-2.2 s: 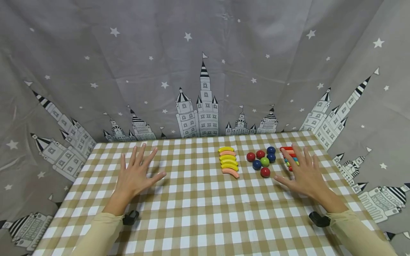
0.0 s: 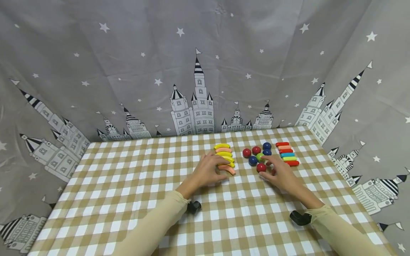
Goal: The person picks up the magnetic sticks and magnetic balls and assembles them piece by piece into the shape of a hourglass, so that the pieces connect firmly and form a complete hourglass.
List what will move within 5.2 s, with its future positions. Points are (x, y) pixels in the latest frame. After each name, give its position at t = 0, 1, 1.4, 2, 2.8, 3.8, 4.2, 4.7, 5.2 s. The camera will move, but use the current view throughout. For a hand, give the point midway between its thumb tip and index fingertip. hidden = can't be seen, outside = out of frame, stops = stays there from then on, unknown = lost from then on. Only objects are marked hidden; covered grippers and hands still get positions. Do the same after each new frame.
pink curved magnetic stick: (227, 168) (228, 173) (223, 175) (214, 174) (206, 177) (203, 181) (201, 184) (198, 185) (198, 185)
red magnetic ball: (261, 168) (262, 171) (262, 171) (262, 172) (234, 176) (215, 179) (213, 180) (208, 180) (208, 181)
left hand: (223, 170) (224, 173) (219, 175) (213, 174) (204, 175) (202, 179) (199, 181) stops
right hand: (252, 166) (253, 171) (253, 171) (253, 172) (226, 177) (207, 179) (204, 179) (214, 171) (221, 164)

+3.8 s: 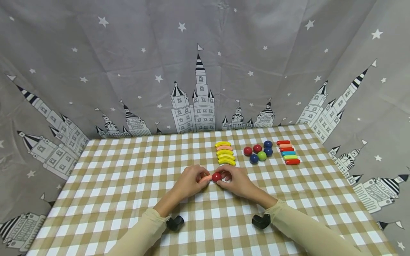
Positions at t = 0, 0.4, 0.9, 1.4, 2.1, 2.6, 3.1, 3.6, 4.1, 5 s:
pink curved magnetic stick: (204, 180) (202, 183) (199, 183) (199, 184) (201, 183) (201, 183) (201, 182) (201, 182) (197, 191) (200, 194)
red magnetic ball: (217, 177) (214, 178) (210, 179) stops
yellow curved magnetic stick: (227, 161) (227, 161) (227, 161) (227, 161) (227, 163) (234, 176) (238, 178) (238, 178) (241, 177) (228, 177)
left hand: (203, 177) (200, 180) (195, 182) (197, 180) (204, 179) stops
right hand: (208, 177) (205, 178) (215, 170) (222, 162) (223, 165) (230, 177) (231, 178) (228, 177) (230, 176) (219, 177)

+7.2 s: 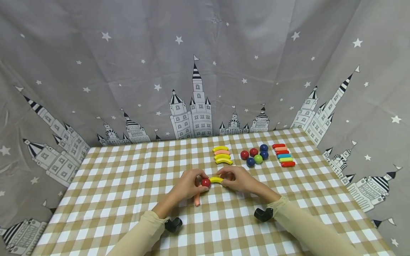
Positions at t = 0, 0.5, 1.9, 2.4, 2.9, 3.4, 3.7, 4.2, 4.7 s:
blue magnetic ball: (250, 162) (250, 162) (251, 165) (250, 167) (243, 174) (238, 182) stops
left hand: (201, 184) (201, 184) (201, 184) (201, 185) (201, 186) (202, 185) (205, 180) (214, 177) (215, 178)
right hand: (212, 178) (232, 166) (240, 165) (240, 167) (234, 175) (228, 181) stops

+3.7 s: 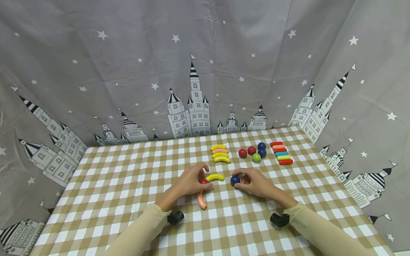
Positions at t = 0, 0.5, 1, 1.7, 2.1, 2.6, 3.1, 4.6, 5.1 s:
pink curved magnetic stick: (201, 201) (201, 200) (200, 200) (203, 203) (205, 205) (209, 209) stops
red magnetic ball: (204, 182) hidden hidden hidden (205, 191) (206, 192) (207, 193) stops
blue magnetic ball: (235, 181) (235, 181) (234, 181) (231, 179) (227, 178) (226, 178) (225, 178) (222, 178) (222, 178)
left hand: (203, 179) (212, 176) (213, 177) (212, 176) (211, 177) (210, 177) stops
right hand: (225, 180) (225, 180) (225, 180) (222, 179) (217, 177) (216, 177) (216, 178) (270, 161) (268, 160)

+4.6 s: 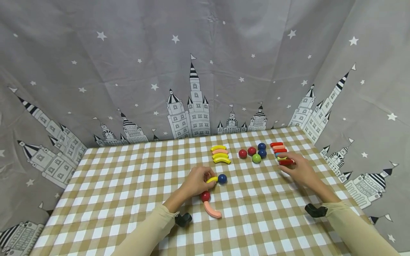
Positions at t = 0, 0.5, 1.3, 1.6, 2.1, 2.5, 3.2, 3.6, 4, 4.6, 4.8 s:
pink curved magnetic stick: (211, 211) (210, 211) (210, 213) (210, 213) (209, 213) (210, 213) (209, 212) (209, 213) (210, 213) (216, 213) (219, 212)
yellow curved magnetic stick: (211, 181) (210, 180) (208, 181) (207, 181) (206, 182) (206, 182) (207, 182) (206, 181) (208, 181) (206, 187) (206, 188)
yellow curved magnetic stick: (222, 159) (222, 159) (222, 159) (222, 159) (222, 160) (223, 162) (232, 171) stops
right hand: (270, 161) (268, 160) (229, 159) (219, 160) (216, 161) (218, 163) (223, 171) (222, 172) (224, 172) stops

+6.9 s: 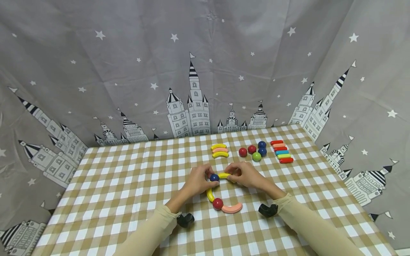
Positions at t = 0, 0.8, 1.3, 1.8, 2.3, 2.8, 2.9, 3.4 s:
green magnetic ball: (257, 156) (257, 156) (256, 156) (255, 158) (255, 164) (250, 170) (250, 171) (246, 176)
right hand: (219, 175) (240, 161) (247, 155) (244, 157) (244, 163) (241, 169) (241, 169) (236, 175)

